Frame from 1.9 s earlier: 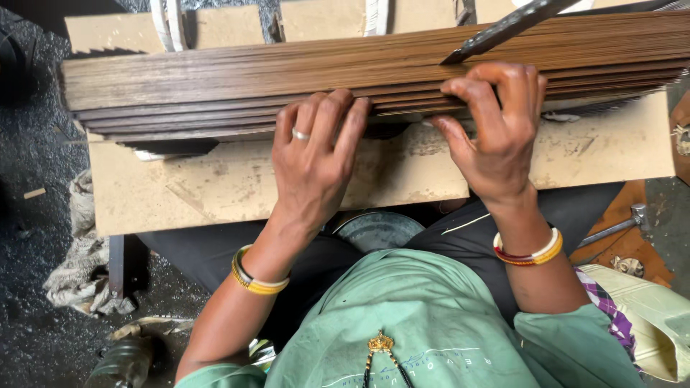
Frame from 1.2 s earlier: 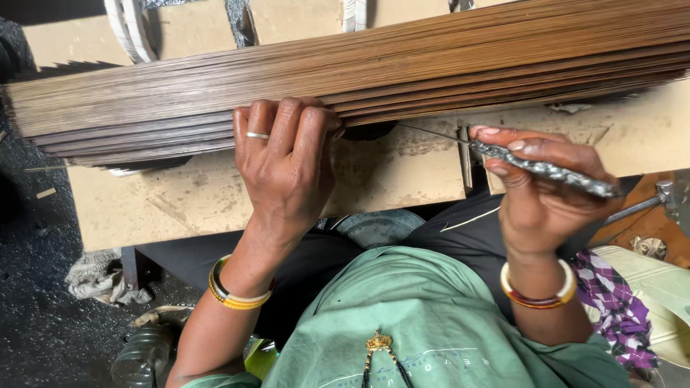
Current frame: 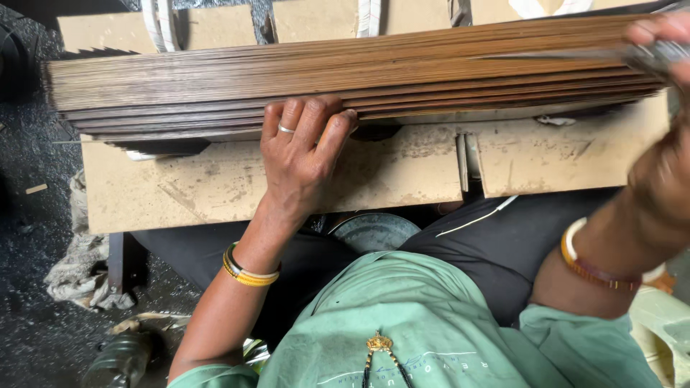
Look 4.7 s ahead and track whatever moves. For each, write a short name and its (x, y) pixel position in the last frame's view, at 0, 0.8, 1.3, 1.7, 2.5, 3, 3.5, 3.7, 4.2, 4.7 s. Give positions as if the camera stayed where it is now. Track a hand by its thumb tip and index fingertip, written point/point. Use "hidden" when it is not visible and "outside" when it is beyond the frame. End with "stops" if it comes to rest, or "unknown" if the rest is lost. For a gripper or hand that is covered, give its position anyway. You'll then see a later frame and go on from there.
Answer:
knife with black tape-wrapped handle: (615, 55) (503, 29) stops
thin notched grey metal sheet: (377, 120) (359, 121) (360, 131) (359, 126) hidden hidden hidden hidden hidden hidden
left hand: (351, 118)/(348, 116) (165, 134)/(159, 140) (196, 138)/(192, 150) (196, 137)/(196, 140) (44, 222)/(11, 227) (156, 209)/(107, 219) (161, 203)/(122, 209) (162, 204)/(131, 209) (160, 207)/(125, 207) (162, 207)/(137, 207)
right hand: (599, 81)/(629, 62) (508, 113)/(504, 115) (531, 124)/(524, 129) (523, 110)/(517, 123) (312, 204)/(284, 171) (335, 144)/(317, 116) unknown

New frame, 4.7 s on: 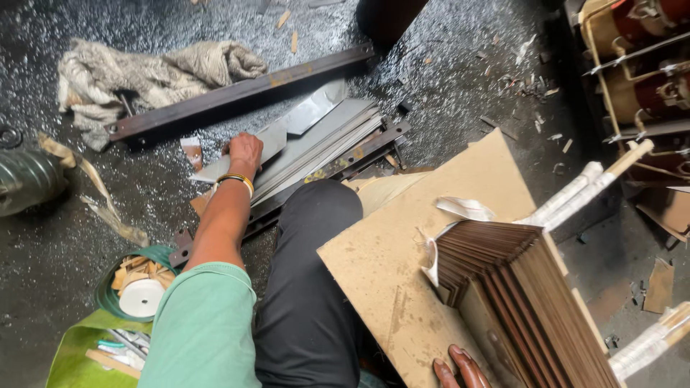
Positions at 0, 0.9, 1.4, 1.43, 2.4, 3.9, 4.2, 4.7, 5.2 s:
bunch of notched grey metal sheets: (280, 129) (286, 124) (285, 131) (287, 129) (321, 129) outside outside outside outside
left hand: (266, 168)/(251, 140) (260, 148)/(255, 134) (278, 174)/(254, 134) (281, 173)/(252, 128) (291, 154)/(271, 160) outside outside outside outside
right hand: (428, 355)/(426, 334) (400, 359)/(418, 327) (401, 352)/(416, 325) (402, 352)/(415, 325) (384, 371)/(398, 335) outside outside outside outside

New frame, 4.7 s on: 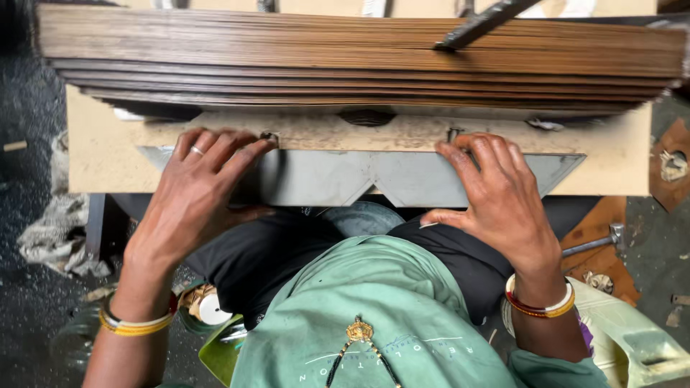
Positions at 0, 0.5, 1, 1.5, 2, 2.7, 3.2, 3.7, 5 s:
thin notched grey metal sheet: hidden hidden hidden (370, 162) (429, 115) (429, 139) (400, 121) (368, 120) (370, 117)
left hand: (265, 216)/(270, 139) (355, 199)/(346, 141) (353, 197)/(343, 144) (317, 181)/(331, 174) (360, 132)/(366, 110) (371, 144)/(373, 138) (366, 111)/(369, 96) (362, 115)/(358, 108) (240, 111)/(238, 116)
right hand: (427, 222)/(441, 147) (385, 195)/(398, 148) (386, 196)/(406, 152) (511, 185)/(504, 176) (671, 100)/(683, 100) (647, 110)/(647, 120) (641, 119)/(649, 126) (631, 124)/(639, 113) (598, 133)/(587, 135)

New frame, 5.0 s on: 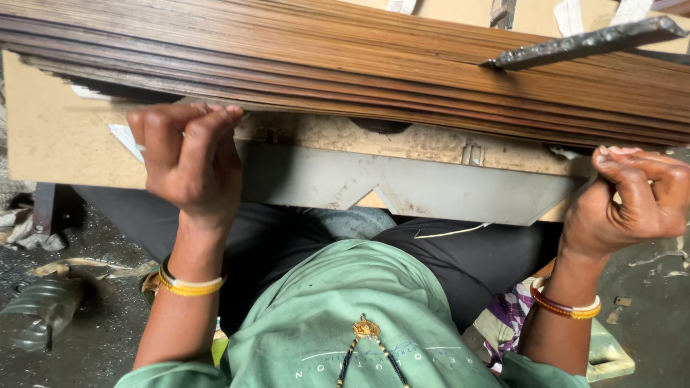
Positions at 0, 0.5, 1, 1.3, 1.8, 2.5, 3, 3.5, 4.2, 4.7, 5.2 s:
thin notched grey metal sheet: hidden hidden hidden hidden hidden hidden (377, 170) (383, 183) (367, 140) (359, 134) (359, 127)
left hand: (234, 101)/(233, 109) (228, 118)/(228, 125) (238, 114)/(229, 102) (257, 123)/(238, 105) (236, 105)/(231, 104) (355, 208)/(334, 138) (355, 213)/(344, 143) (346, 186)/(367, 164) (20, 61)/outside (19, 52)/outside (23, 28)/outside
right hand: (610, 163)/(600, 165) (610, 181)/(597, 177) (604, 173)/(593, 169) (601, 176)/(592, 164) (608, 178)/(597, 173) (397, 202)/(416, 157) (395, 201)/(415, 157) (414, 200)/(454, 187) (435, 164)/(435, 158) (423, 148)/(425, 148) (423, 141)/(428, 134)

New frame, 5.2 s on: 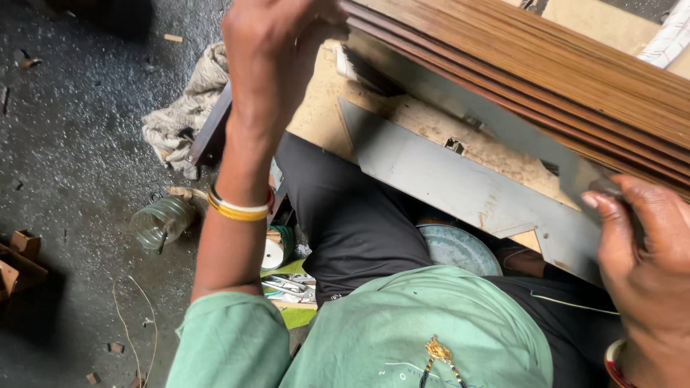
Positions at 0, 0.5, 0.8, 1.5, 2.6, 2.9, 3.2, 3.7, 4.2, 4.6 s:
thin notched grey metal sheet: (569, 167) (555, 177) (550, 173) (563, 185) (552, 186) (558, 186) (582, 192) (606, 181) (593, 172) (578, 167)
left hand: (342, 14)/(338, 3) (348, 71)/(337, 53) (346, 68)/(340, 54) (346, 53)/(339, 56) (334, 61)/(327, 58) (335, 62)/(328, 62) (338, 56)/(331, 54) (370, 58)/(344, 49) (358, 68)/(334, 69) (475, 140)/(468, 92)
right hand: (604, 203)/(616, 197) (575, 211)/(599, 201) (574, 217)/(596, 207) (587, 252)/(608, 247) (563, 210)/(581, 216) (577, 213)/(589, 205) (595, 215)/(609, 209) (644, 215)/(678, 195) (662, 213)/(688, 216) (657, 203)/outside

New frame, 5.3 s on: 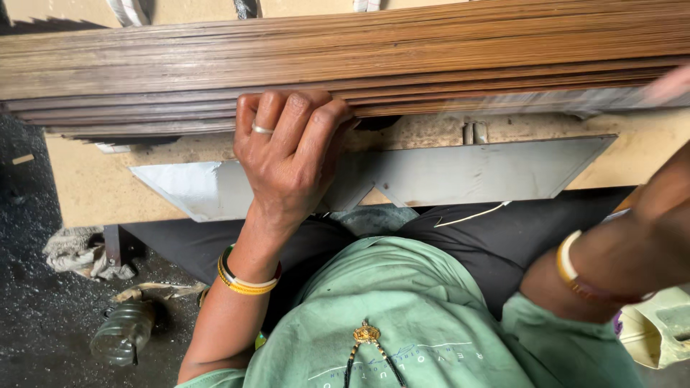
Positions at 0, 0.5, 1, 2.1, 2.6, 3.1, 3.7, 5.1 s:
knife with black tape-wrapped handle: (588, 100) (525, 156) (649, 52) (478, 29) stops
thin notched grey metal sheet: (377, 116) (377, 117) (373, 113) (352, 119) (358, 122) (368, 112) hidden hidden
thin notched grey metal sheet: hidden hidden hidden hidden hidden hidden (374, 168) (416, 130)
left hand: (344, 121)/(339, 107) (344, 121)/(343, 113) (346, 119)/(347, 105) (161, 129)/(157, 137) (176, 133)/(175, 140) (179, 129)/(171, 126) (363, 203)/(336, 140) (337, 149)/(340, 138)
right hand: (617, 94)/(657, 77) (504, 128)/(518, 134) (685, 78)/outside (527, 102)/(521, 125) (542, 114)/(529, 129) (594, 125)/(598, 119) (391, 198)/(407, 145) outside

